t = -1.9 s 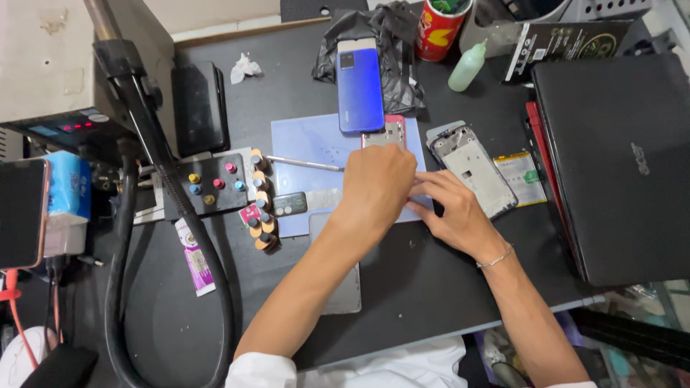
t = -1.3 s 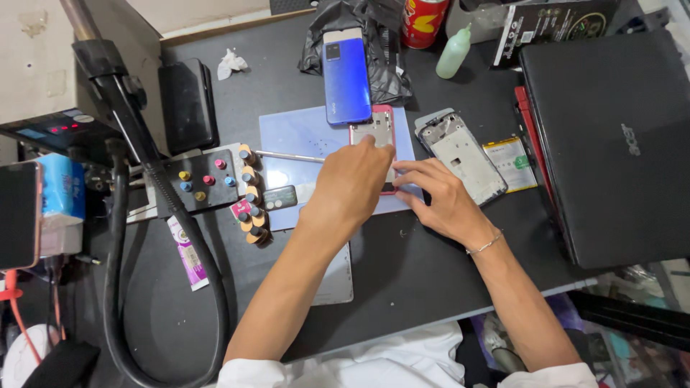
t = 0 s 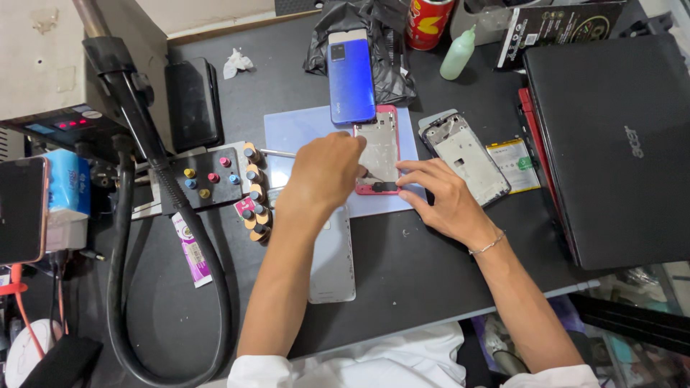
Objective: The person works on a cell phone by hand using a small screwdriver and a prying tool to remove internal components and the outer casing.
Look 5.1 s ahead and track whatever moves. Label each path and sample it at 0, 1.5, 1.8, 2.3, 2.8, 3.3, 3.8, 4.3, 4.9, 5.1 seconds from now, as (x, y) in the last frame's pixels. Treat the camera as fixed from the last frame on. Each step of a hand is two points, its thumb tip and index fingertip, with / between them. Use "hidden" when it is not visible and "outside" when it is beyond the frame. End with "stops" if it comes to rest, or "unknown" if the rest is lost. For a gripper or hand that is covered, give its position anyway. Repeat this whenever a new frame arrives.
small black precision screwdriver: (364, 174) (358, 173) (357, 174) (358, 176) (355, 176) (355, 174) (356, 174) (357, 175) (330, 167) (310, 157)
left hand: (359, 171)/(352, 156) (346, 172)/(351, 168) (346, 173)/(347, 168) (350, 181)/(348, 171) (343, 179)/(348, 171) (345, 178)/(350, 168) (346, 174)/(357, 170) (345, 177)/(352, 167) (320, 179)/(331, 159) (300, 170)/(307, 148)

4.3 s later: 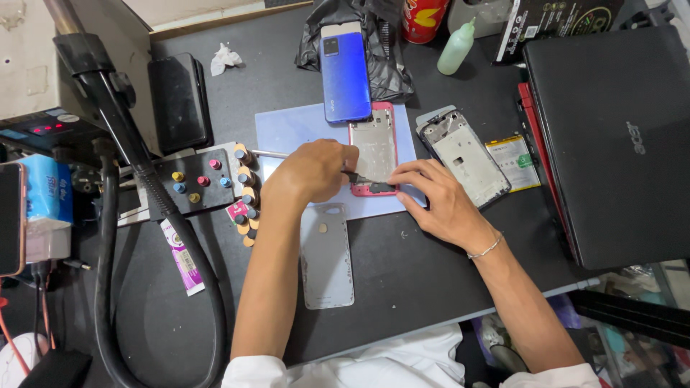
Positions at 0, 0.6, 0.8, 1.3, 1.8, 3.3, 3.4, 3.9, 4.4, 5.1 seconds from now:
red phone with back cover removed: (373, 149) (375, 150) (372, 150) (374, 119) (374, 119) (383, 131) (384, 132) (379, 123) stops
small black precision screwdriver: (353, 176) (325, 168) (303, 159) (299, 151) (281, 149) hidden hidden hidden hidden hidden
left hand: (340, 179)/(348, 168) (314, 181)/(325, 160) (294, 172)/(301, 150) (282, 160)/(295, 140) (273, 162)/(278, 139) (382, 167)/(379, 165) (383, 164)/(380, 164) (390, 170)/(397, 169) (399, 177)/(396, 161) (392, 174)/(388, 167)
right hand: (402, 197)/(394, 182) (402, 199)/(393, 182) (396, 194)/(391, 176) (336, 163)/(335, 151) (331, 154)/(332, 149) (403, 197)/(397, 163) (403, 196)/(397, 164) (404, 195)/(403, 169) (408, 193)/(402, 169) (401, 194)/(401, 181)

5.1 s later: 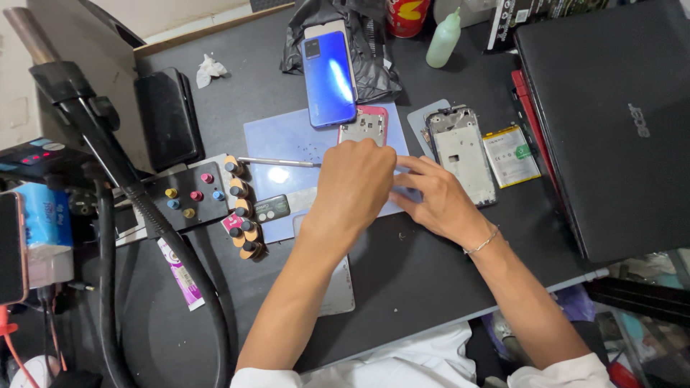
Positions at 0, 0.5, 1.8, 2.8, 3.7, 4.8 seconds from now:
red phone with back cover removed: (365, 130) (364, 137) (364, 136) (364, 139) (367, 140) (355, 157)
left hand: (382, 179)/(378, 172) (377, 179)/(378, 160) (384, 175)/(385, 161) (376, 189)/(376, 177) (370, 176)/(364, 176) (264, 168)/(276, 146)
right hand: (394, 198)/(393, 185) (397, 195)/(396, 182) (401, 193)/(395, 181) (401, 195)/(393, 180) (404, 195)/(385, 177) (332, 176)/(326, 156)

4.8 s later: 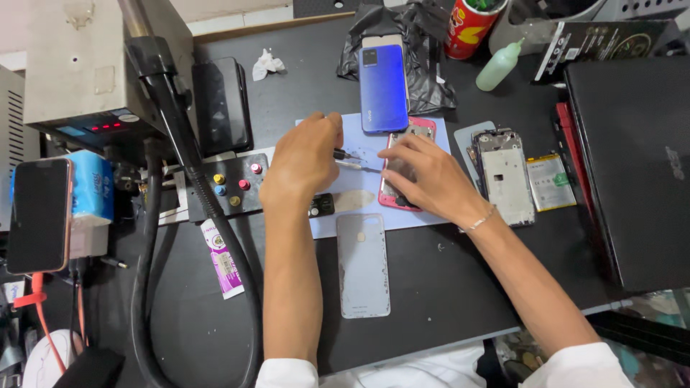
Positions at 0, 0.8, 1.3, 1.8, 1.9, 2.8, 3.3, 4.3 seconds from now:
red phone with back cover removed: (409, 161) (413, 159) (412, 159) (413, 159) (413, 159) (409, 163) (416, 171) (420, 185)
small black precision screwdriver: (339, 155) (336, 155) (332, 154) (329, 153) (329, 152) (344, 148) (346, 156) (325, 142)
left hand: (318, 161)/(333, 141) (318, 158)/(329, 143) (313, 160)/(325, 144) (310, 157)/(321, 142) (311, 158)/(321, 142) (337, 156)/(335, 142) (339, 166)/(336, 152) (322, 149)/(323, 136)
right hand: (387, 176)/(384, 156) (366, 165)/(369, 158) (370, 162)/(370, 155) (375, 163)/(370, 158) (377, 161)/(373, 156) (424, 219)/(415, 179) (427, 218)/(426, 194) (431, 219)/(433, 208)

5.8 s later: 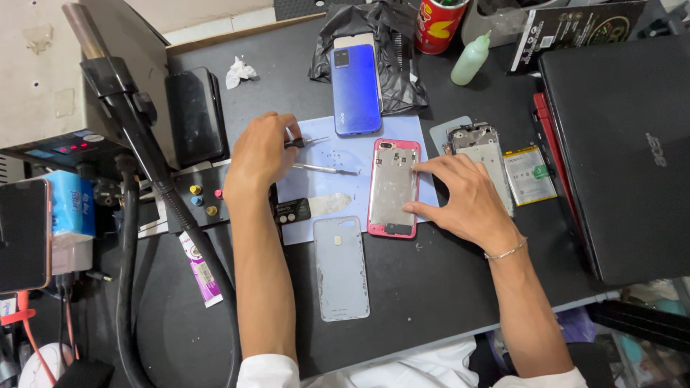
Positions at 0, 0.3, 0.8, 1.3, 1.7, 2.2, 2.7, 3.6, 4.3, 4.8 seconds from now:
left hand: (290, 154)/(295, 136) (292, 154)/(294, 136) (290, 154)/(293, 136) (291, 155)/(292, 136) (294, 154)/(291, 132) (298, 144)/(294, 127) (361, 165)/(375, 153) (369, 167)/(371, 130) (374, 164)/(375, 160) (373, 167)/(374, 162)
right hand: (407, 209)/(417, 170) (408, 208)/(417, 170) (408, 207)/(417, 169) (409, 207)/(418, 169) (409, 206)/(417, 170) (409, 206)/(416, 169) (430, 184)/(429, 160) (419, 196)/(435, 146) (421, 206)/(419, 155) (425, 205)/(422, 156)

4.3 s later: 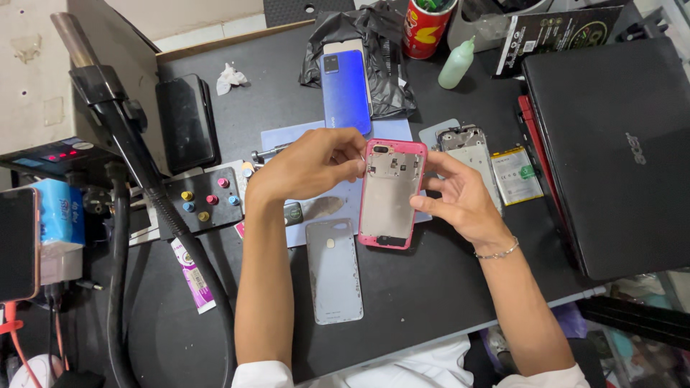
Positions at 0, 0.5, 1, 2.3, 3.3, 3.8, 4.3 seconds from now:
red phone with back cover removed: (391, 194) (393, 196) (394, 194) (395, 185) (418, 181) (403, 160) (398, 157)
left hand: (365, 164)/(366, 160) (364, 167)/(365, 163) (365, 167)/(367, 162) (380, 153)/(372, 155) (401, 195)/(413, 168) (358, 122)/(355, 98) (371, 127)/(367, 100)
right hand: (411, 204)/(409, 154) (416, 203)/(412, 155) (421, 192)/(415, 154) (426, 183)/(421, 146) (440, 173)/(420, 160) (439, 177)/(417, 160) (437, 182)/(423, 149)

